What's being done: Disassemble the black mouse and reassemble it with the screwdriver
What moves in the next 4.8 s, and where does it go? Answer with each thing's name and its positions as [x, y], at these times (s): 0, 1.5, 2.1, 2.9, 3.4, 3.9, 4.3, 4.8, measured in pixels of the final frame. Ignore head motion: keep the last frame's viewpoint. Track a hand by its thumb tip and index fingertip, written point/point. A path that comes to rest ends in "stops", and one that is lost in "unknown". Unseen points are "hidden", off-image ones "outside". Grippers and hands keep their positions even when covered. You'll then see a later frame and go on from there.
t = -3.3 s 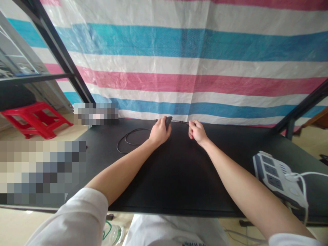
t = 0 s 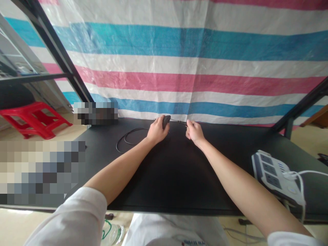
black wired mouse: [166, 121] [168, 122] [171, 125] [177, 131] [174, 133] [175, 133] [176, 133] [177, 127]
small black screwdriver: hidden [192, 121] [194, 123] [191, 127] stops
left hand: [168, 124]/[165, 116] [169, 125]/[167, 116] [171, 129]/[170, 119] [181, 134]/[181, 128] [177, 132]/[177, 127] [175, 130]/[175, 128] [176, 130]/[176, 128] [175, 131]/[172, 121]

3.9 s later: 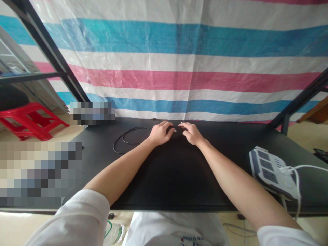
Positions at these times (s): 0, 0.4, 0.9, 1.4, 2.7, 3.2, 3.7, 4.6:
left hand: [173, 128]/[173, 126] [174, 128]/[174, 127] [174, 129]/[170, 119] [170, 127]/[168, 122] [133, 113]/[133, 118] [133, 113]/[134, 119] [153, 117]/[152, 121] [168, 122]/[164, 127]
right hand: [182, 131]/[176, 127] [176, 130]/[174, 126] [186, 122]/[183, 121] [182, 125]/[181, 121] [218, 113]/[206, 120] [216, 113]/[206, 119] [209, 113]/[202, 121] [205, 113]/[201, 123]

